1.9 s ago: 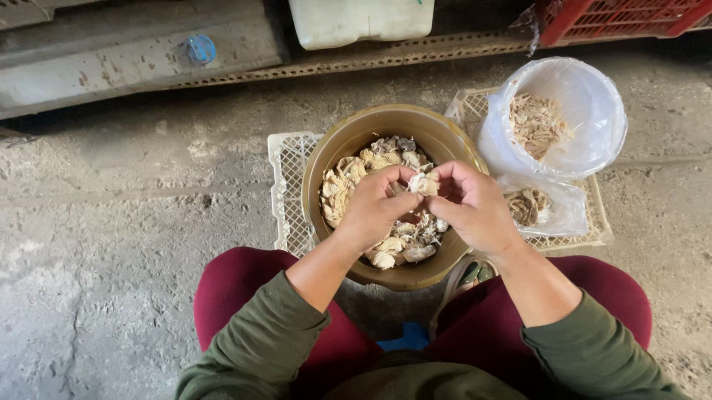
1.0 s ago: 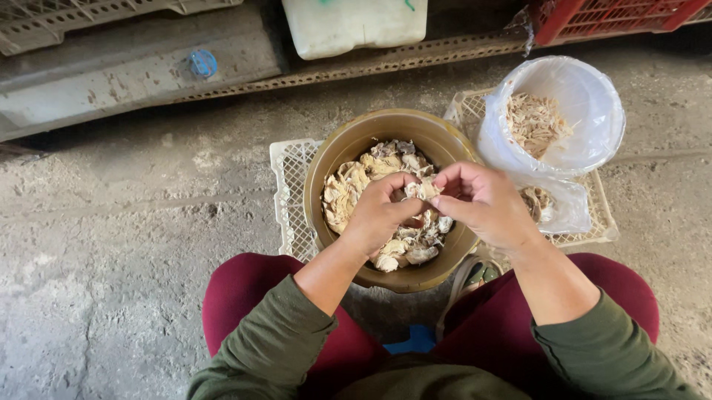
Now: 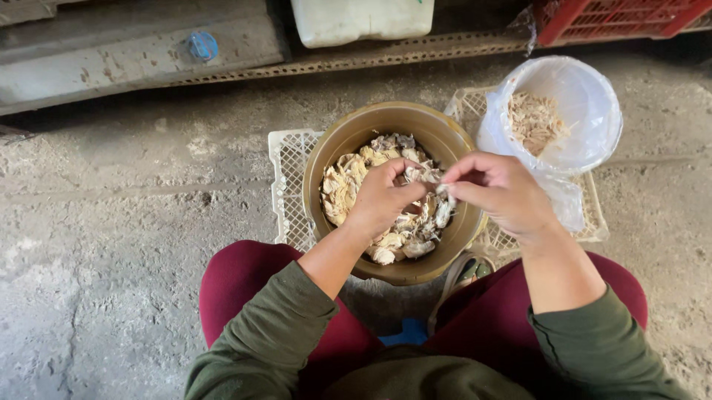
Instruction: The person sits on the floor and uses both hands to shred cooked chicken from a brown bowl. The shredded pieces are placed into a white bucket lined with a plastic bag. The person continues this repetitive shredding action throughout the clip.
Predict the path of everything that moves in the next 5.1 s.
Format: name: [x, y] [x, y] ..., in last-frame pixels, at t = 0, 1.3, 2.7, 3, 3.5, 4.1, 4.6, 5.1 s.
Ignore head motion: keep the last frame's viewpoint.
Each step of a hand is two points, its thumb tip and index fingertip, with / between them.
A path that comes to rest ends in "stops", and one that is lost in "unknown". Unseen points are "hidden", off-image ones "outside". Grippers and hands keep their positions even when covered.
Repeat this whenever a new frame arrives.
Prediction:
piece of cooked chicken: [427, 180] [425, 171] [424, 170] [427, 176] [425, 174] [430, 171] [447, 170] [428, 179]
right hand: [451, 190]/[445, 180] [442, 174]/[436, 161] [437, 183]/[433, 163] [438, 190]/[438, 173] [433, 188]/[433, 174] [433, 189]/[432, 167] [453, 175]/[455, 162] [433, 200]/[426, 168]

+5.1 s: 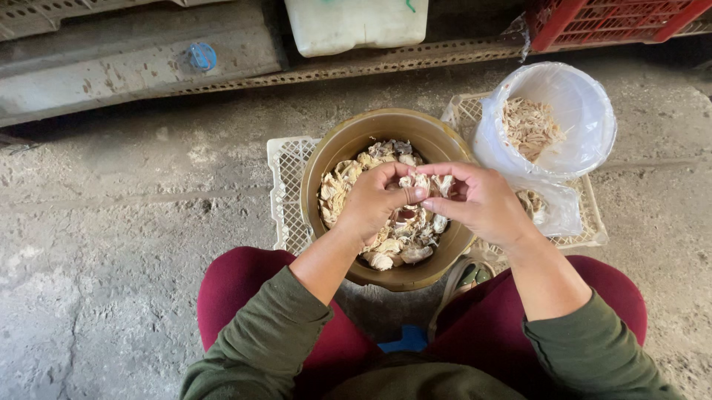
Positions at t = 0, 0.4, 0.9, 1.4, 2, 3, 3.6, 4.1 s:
piece of cooked chicken: [423, 183] [431, 183] [437, 182] [436, 178] [439, 180] [447, 169] [435, 172] [444, 171]
left hand: [425, 190]/[421, 176] [425, 194]/[423, 178] [416, 194]/[413, 171] [414, 186]/[412, 168] [416, 186]/[414, 171] [408, 181]/[427, 170] [418, 176]/[422, 173] [418, 177]/[418, 174]
right hand: [428, 204]/[420, 173] [435, 199]/[435, 178] [452, 186]/[439, 173] [450, 178]/[448, 167] [444, 180]/[443, 167] [438, 172]/[438, 165] [420, 185]/[424, 166] [442, 173]/[438, 157]

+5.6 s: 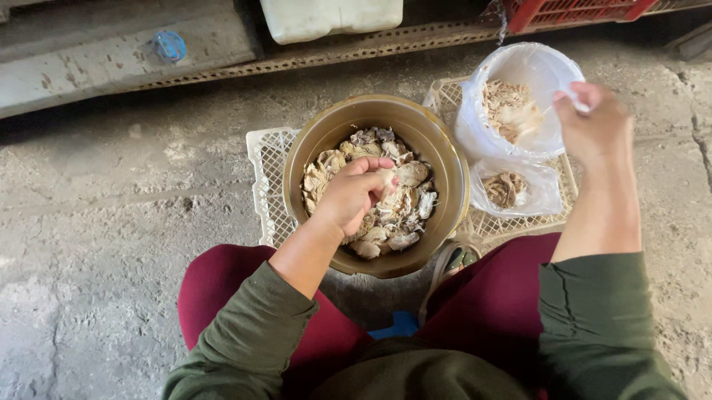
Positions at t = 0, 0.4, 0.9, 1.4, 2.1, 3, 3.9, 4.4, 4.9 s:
chunk of cooked chicken: [384, 178] [403, 169] [399, 168] [406, 160] [401, 161] [399, 164] [403, 163] [404, 167] [416, 167]
left hand: [385, 178]/[392, 163] [405, 188]/[400, 161] [402, 181]/[395, 164] [399, 169]/[393, 156] [404, 172]/[399, 159] [395, 169]/[396, 166] [404, 175]/[396, 157] [405, 178]/[401, 168] [405, 182]/[398, 175]
right hand: [566, 90]/[577, 79] [428, 167]/[422, 161] [405, 177]/[403, 157] [414, 168]/[409, 150] [416, 177]/[410, 143] [423, 171]/[418, 152] [423, 173]/[418, 165] [410, 180]/[419, 160] [448, 155]/[449, 142]

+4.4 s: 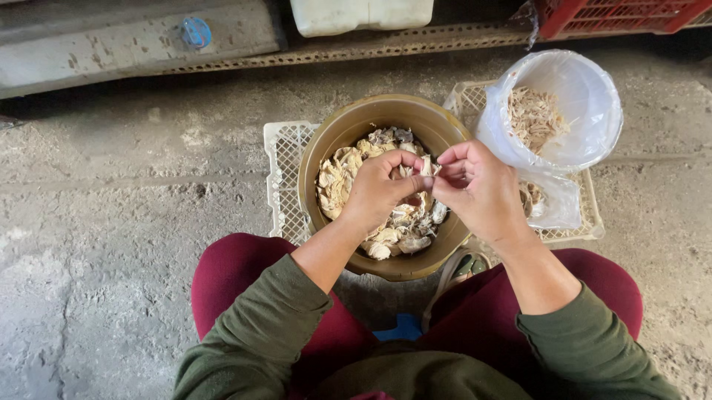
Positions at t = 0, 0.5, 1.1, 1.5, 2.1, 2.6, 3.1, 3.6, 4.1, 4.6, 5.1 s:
left hand: [427, 178]/[424, 169] [427, 183]/[420, 175] [430, 187]/[421, 177] [425, 176]/[425, 173] [418, 174]/[425, 168] [420, 170]/[419, 170] [419, 172]/[422, 170] [422, 179]/[419, 167] [412, 184]/[427, 166] [420, 174]/[419, 165] [419, 173]/[423, 164]
right hand: [433, 181]/[443, 161] [474, 158]/[475, 144] [432, 186]/[438, 168] [490, 152]/[493, 137] [438, 175]/[440, 165] [430, 177]/[428, 161] [434, 175]/[435, 165] [425, 180]/[427, 162] [421, 196]/[422, 170] [427, 188]/[428, 165] [437, 173]/[443, 160]

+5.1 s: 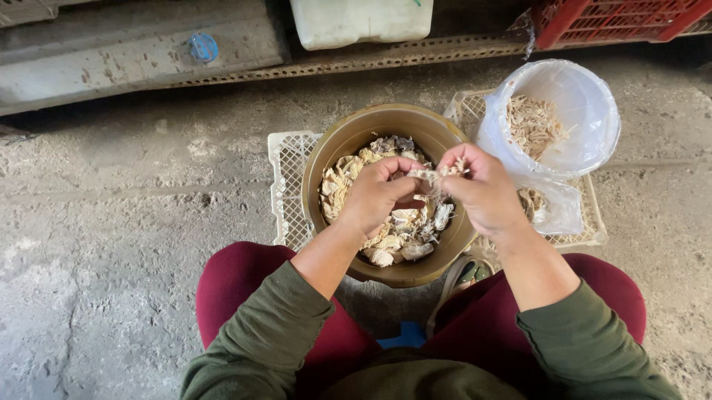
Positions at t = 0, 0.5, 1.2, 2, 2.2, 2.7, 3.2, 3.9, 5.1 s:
chunk of cooked chicken: [434, 173] [435, 176] [437, 174] [444, 172] [432, 171] [432, 178] [427, 171] [437, 169] [449, 171]
left hand: [419, 180]/[423, 172] [419, 182]/[421, 170] [418, 179]/[419, 173] [414, 175]/[418, 171] [416, 173]/[419, 169] [422, 185]/[419, 176] [417, 179]/[415, 172] [415, 178]/[418, 167] [411, 180]/[404, 172]
right hand: [437, 180]/[442, 167] [435, 187]/[430, 171] [451, 174]/[447, 163] [466, 159]/[459, 151] [430, 188]/[427, 163] [432, 188]/[432, 173] [434, 175]/[433, 166] [446, 167]/[443, 157] [448, 166]/[441, 162]

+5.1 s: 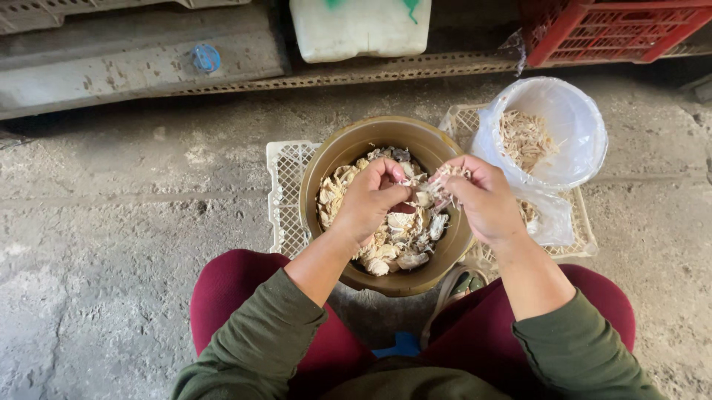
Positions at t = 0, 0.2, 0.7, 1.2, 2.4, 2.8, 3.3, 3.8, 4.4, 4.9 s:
chunk of cooked chicken: [443, 181] [429, 187] [435, 193] [600, 131] hidden hidden hidden hidden hidden hidden
small scrap of cooked chicken: hidden hidden hidden [401, 196] [417, 186] [421, 191] [420, 193] [427, 194] [426, 195] [427, 185]
left hand: [406, 190]/[399, 182] [409, 192]/[403, 184] [419, 196]/[412, 188] [401, 195]/[415, 185] [408, 183]/[414, 172] [422, 199]/[416, 181] [422, 200]/[417, 194] [422, 198]/[424, 192] [420, 196]/[424, 191] [418, 187]/[418, 183]
right hand: [441, 176]/[435, 172] [419, 200]/[424, 183] [425, 199]/[421, 186] [613, 114]/[622, 113] [435, 192]/[434, 181] [437, 189]/[435, 180] [425, 203]/[429, 188] [436, 184]/[436, 178] [431, 196]/[430, 186] [438, 192]/[430, 171]

